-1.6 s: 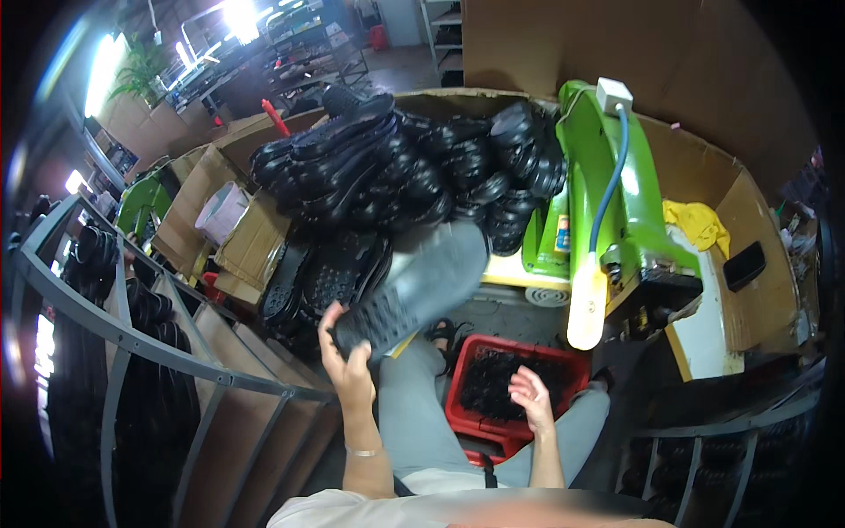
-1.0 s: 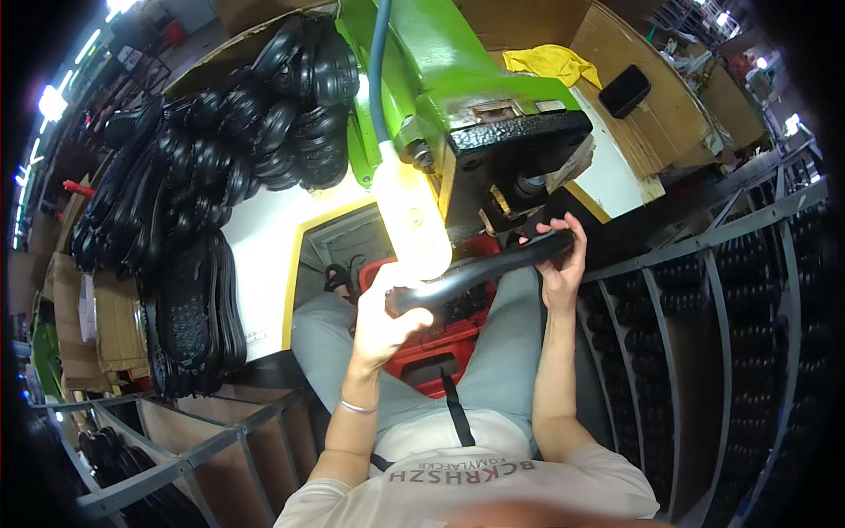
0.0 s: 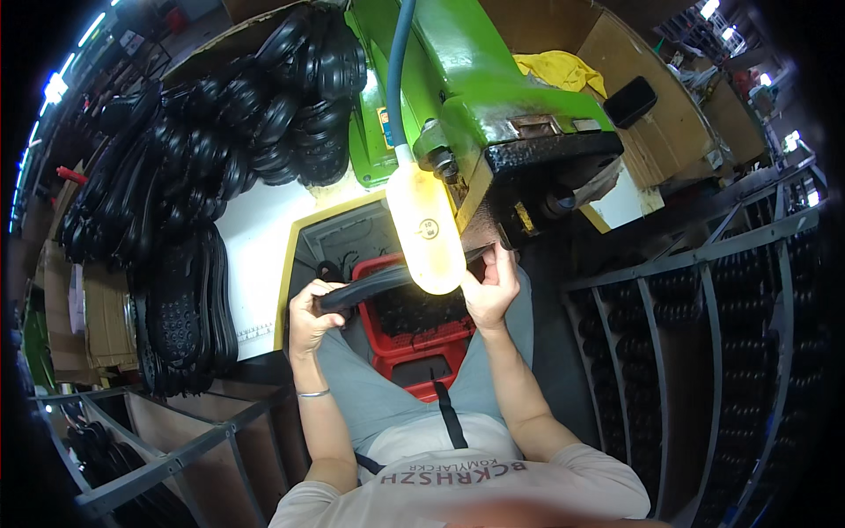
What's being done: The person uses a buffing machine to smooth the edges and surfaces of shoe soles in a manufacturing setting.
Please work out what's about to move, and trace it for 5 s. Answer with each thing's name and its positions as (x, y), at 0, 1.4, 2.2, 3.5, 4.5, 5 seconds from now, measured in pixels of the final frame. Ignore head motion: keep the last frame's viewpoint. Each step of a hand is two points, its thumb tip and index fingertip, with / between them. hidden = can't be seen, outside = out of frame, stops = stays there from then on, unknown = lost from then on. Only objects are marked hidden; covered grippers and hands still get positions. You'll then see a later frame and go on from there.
black rubber shoe sole: (399, 276) (468, 257) (476, 262) (523, 243) (458, 265) (469, 261)
left hand: (347, 319)/(336, 293) (399, 282)/(379, 266) (417, 282)/(392, 275) (472, 266)/(436, 241) (425, 287)/(403, 258) (457, 278)/(427, 258)
right hand: (442, 271)/(495, 225) (526, 255)/(559, 219) (517, 265)/(560, 237) (588, 238)/(610, 217) (449, 274)/(477, 245) (497, 255)/(511, 243)

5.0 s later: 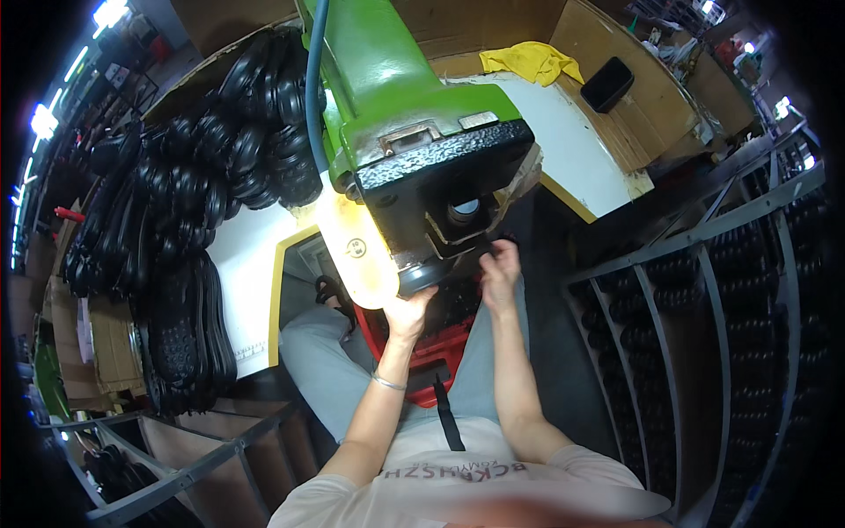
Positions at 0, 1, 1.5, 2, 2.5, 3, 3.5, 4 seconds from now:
black rubber shoe sole: (442, 267) (521, 242) (521, 118) (517, 101) stops
black rubber shoe sole: hidden hidden (221, 68) (281, 327) (417, 317) (457, 262) (386, 286) (385, 288)
left hand: (436, 284)/(406, 267) (307, 220)/(298, 207) (186, 82)/(177, 77) (221, 395)/(228, 378) (337, 331)/(349, 317) (416, 312)/(381, 285) (365, 315)/(325, 296) (381, 317)/(360, 301)
right hand: (480, 257)/(494, 243) (532, 214)/(539, 175) (532, 146)/(543, 127) (429, 288)/(416, 283) (462, 316)/(501, 264) (514, 250)/(552, 208) (452, 267)/(502, 207) (411, 283)/(447, 243)

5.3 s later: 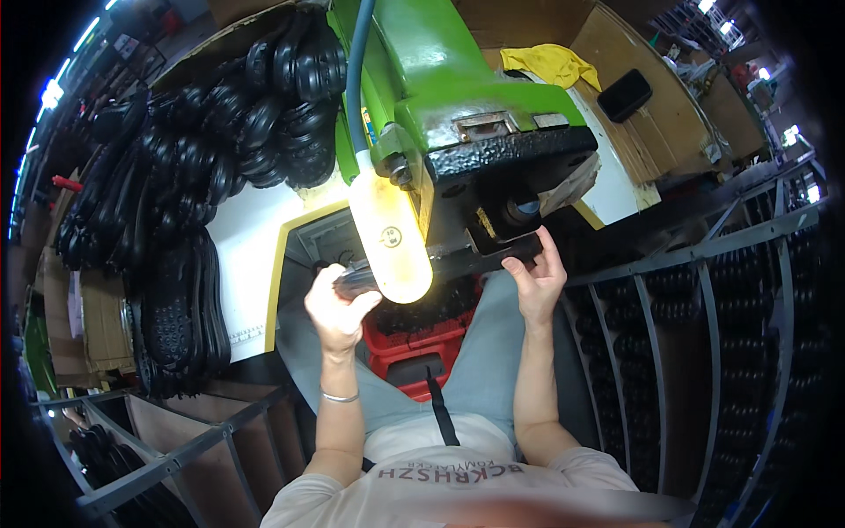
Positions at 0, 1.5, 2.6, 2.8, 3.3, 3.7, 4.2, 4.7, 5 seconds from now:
black rubber shoe sole: (442, 265) (444, 267) (387, 274) (389, 275) (389, 271) (386, 275) (433, 288) (467, 119) (468, 107)
left hand: (377, 292)/(351, 268) (440, 283)/(407, 258) (354, 299)/(334, 286) (347, 300)/(321, 288) (337, 298)/(302, 275) (335, 301)/(320, 285) (374, 316)/(359, 311) (438, 313)/(436, 300) (386, 285)/(379, 280)
right hand: (506, 258)/(533, 224) (529, 243)/(547, 239) (395, 286)/(458, 233) (425, 278)/(483, 226) (467, 257)/(500, 219) (406, 279)/(458, 243) (437, 296)/(490, 250) (492, 134)/(494, 118) (460, 158)/(478, 139)

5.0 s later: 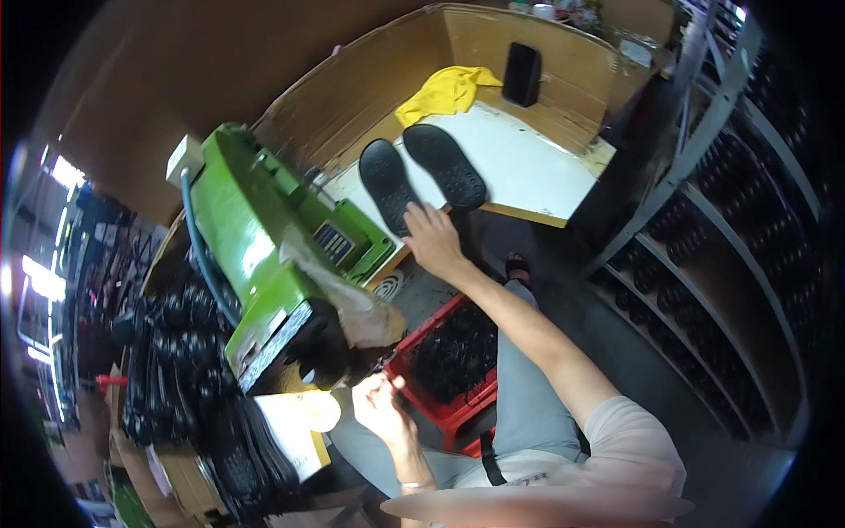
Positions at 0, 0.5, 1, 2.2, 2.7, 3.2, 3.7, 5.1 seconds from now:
black rubber shoe sole: (391, 187) (374, 180) stops
black rubber shoe sole: hidden (198, 248) (203, 248) (427, 369) (430, 337) (381, 379) (411, 364) (411, 351)
left hand: (384, 384)/(377, 382) (208, 280)/(192, 274) (217, 271)/(194, 246) (394, 420)/(374, 401) (413, 381)/(386, 369) (372, 405)/(346, 404) (399, 377)/(386, 372) (377, 396)/(352, 391)
right hand: (404, 241)/(409, 215) (455, 210)/(443, 186) (472, 280)/(469, 254) (490, 338)/(490, 297) (484, 299)/(502, 236) (431, 338)/(447, 277) (409, 363)/(415, 328) (461, 315)/(482, 263)

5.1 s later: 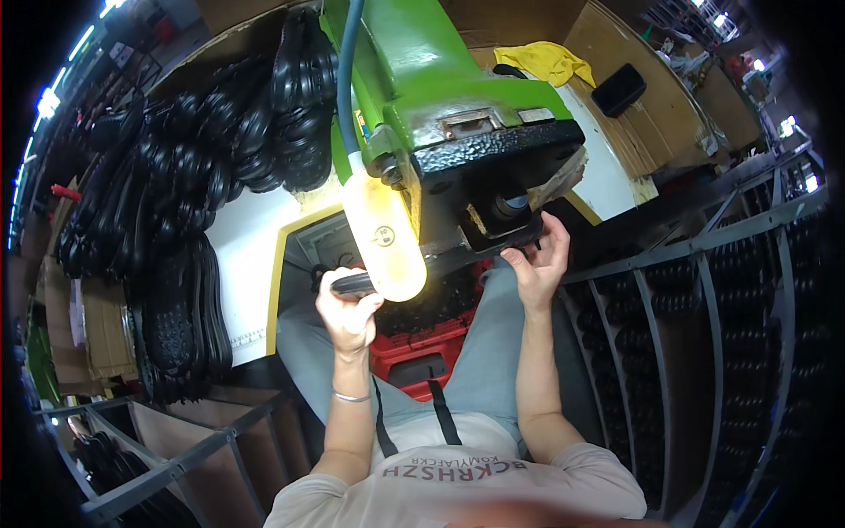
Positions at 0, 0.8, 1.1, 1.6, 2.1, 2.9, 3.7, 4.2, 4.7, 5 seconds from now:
black rubber shoe sole: (442, 260) (459, 243) (433, 257) (385, 286) (443, 262) (426, 270) (521, 256) (565, 92) (516, 73) (516, 73)
black rubber shoe sole: hidden hidden hidden hidden hidden hidden hidden hidden (278, 45) (193, 122)
left hand: (380, 293)/(352, 278) (453, 263)/(421, 246) (408, 282)/(373, 277) (341, 315)/(313, 308) (435, 276)/(416, 255) (361, 314)/(329, 290) (485, 345)/(486, 327) (312, 209)/(300, 201) (276, 78)/(270, 47) (156, 188)/(158, 169)
right hand: (501, 248)/(542, 212) (553, 233)/(597, 208) (517, 240)/(564, 208) (441, 281)/(474, 238) (446, 265)/(456, 236) (481, 262)/(512, 235) (515, 300)/(517, 252) (532, 128)/(528, 121) (559, 158)/(561, 153) (537, 204)/(540, 191)

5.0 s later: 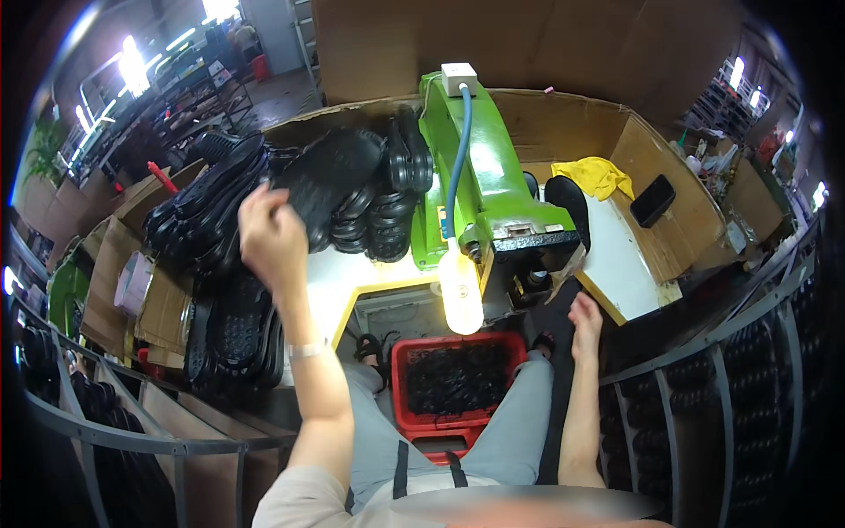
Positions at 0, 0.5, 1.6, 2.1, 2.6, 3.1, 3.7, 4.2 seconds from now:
black rubber shoe sole: (323, 178) (466, 380) (434, 346) (485, 339) (493, 344) (506, 339) (475, 343) (470, 343)
left hand: (281, 214)/(286, 201) (386, 384)/(406, 384) (392, 363)/(374, 353) (477, 355)/(468, 336) (472, 354)/(454, 330) (494, 346)/(474, 324) (399, 356)/(386, 346) (444, 362)/(432, 345)
right hand: (572, 305)/(575, 294) (509, 377)/(535, 334) (471, 343)/(514, 313) (480, 351)/(502, 327) (524, 353)/(544, 338) (538, 340)/(556, 323) (516, 343)/(553, 315) (470, 349)/(498, 325)

